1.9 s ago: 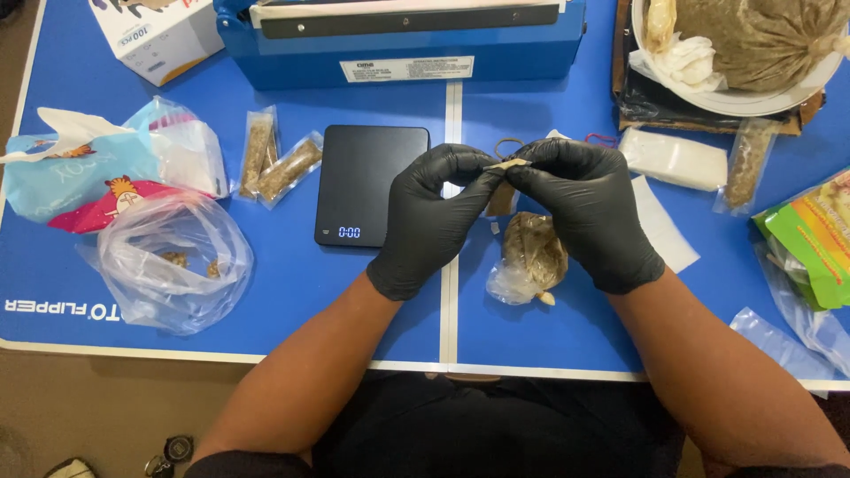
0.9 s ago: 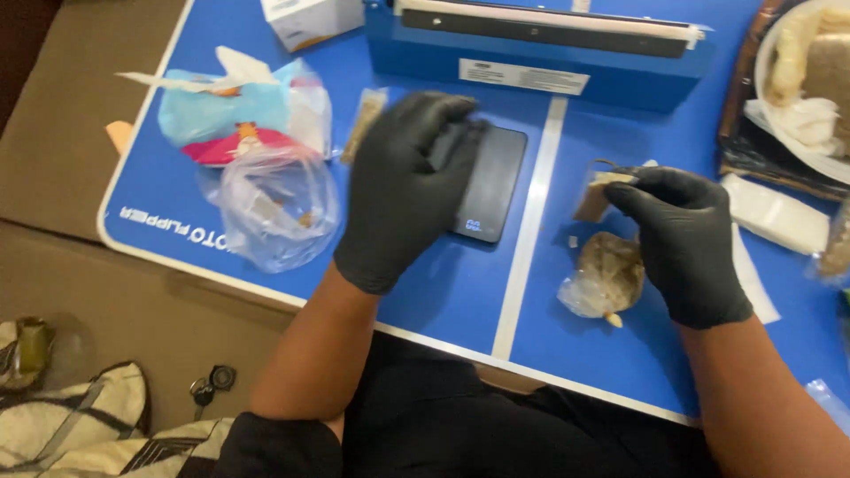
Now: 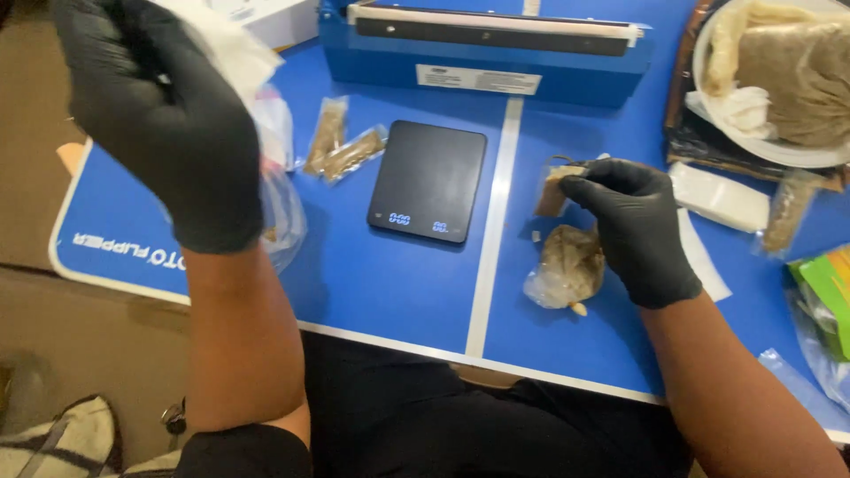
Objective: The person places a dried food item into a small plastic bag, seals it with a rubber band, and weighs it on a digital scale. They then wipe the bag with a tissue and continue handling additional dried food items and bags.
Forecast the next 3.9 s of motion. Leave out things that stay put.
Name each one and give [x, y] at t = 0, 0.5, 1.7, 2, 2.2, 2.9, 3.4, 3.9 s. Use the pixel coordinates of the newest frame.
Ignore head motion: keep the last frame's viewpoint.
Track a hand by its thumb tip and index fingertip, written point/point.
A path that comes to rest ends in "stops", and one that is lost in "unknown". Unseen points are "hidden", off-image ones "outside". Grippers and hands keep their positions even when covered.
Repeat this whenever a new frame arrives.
small clear plastic bag of brown dried food: [555, 191] [573, 193] [568, 200] [572, 201] [568, 199] [575, 200] [573, 200] [582, 184]
white tissue: [228, 48] [570, 142] [551, 175] [560, 167] [562, 166] [553, 166] [548, 170] [563, 187]
left hand: [129, 7]/outside [575, 169]/[578, 147] [562, 173]/[563, 163] [580, 163]/[584, 149] [579, 176]/[586, 164] [568, 151]/[577, 142] [562, 154]/[578, 141] [573, 170]/[587, 141]
right hand: [563, 185]/[567, 183] [582, 177]/[588, 175] [566, 176]/[570, 177] [567, 175]/[570, 178] [563, 184]/[567, 184] [570, 176]/[576, 179] [570, 179]/[575, 178] [583, 169]/[583, 167]

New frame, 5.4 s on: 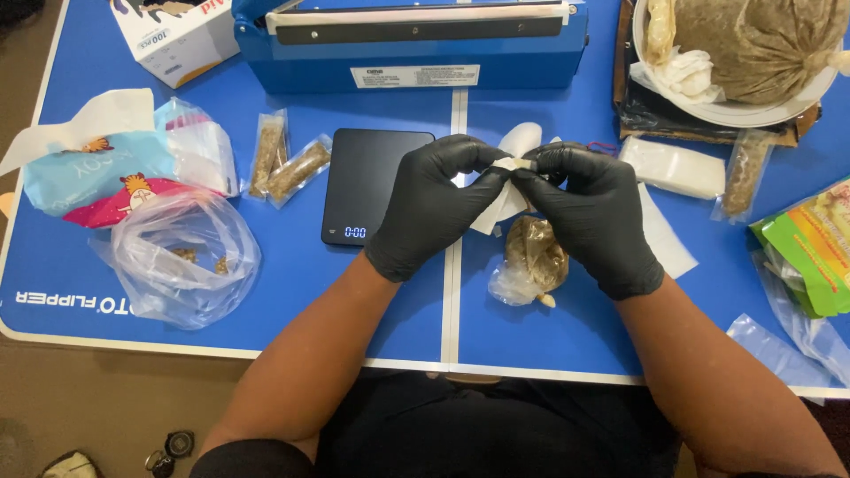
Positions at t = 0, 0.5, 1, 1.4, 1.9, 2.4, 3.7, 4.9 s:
white tissue: [507, 179] [515, 171] [509, 186] [523, 156] [497, 167] [497, 184] [523, 162] [514, 162]
left hand: [504, 167]/[508, 157] [516, 169]/[522, 154] [515, 161]/[520, 155] [510, 166]/[530, 145] [513, 178]/[516, 170] [498, 166]/[508, 157] [507, 168]/[517, 164] [508, 173]/[511, 158]
right hand: [510, 167]/[516, 167] [520, 168]/[523, 167] [517, 169]/[522, 173] [520, 174]/[522, 174] [512, 184]/[516, 188] [513, 182]/[514, 188] [522, 181]/[524, 183] [524, 175]/[526, 179]

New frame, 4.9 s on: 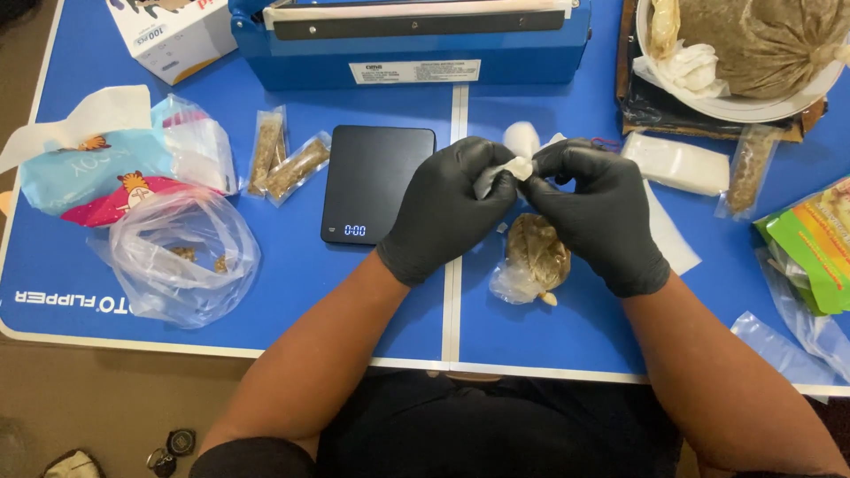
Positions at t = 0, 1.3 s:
white tissue: [514, 159] [499, 183]
right hand: [524, 172]/[526, 176] [535, 160]/[536, 150]

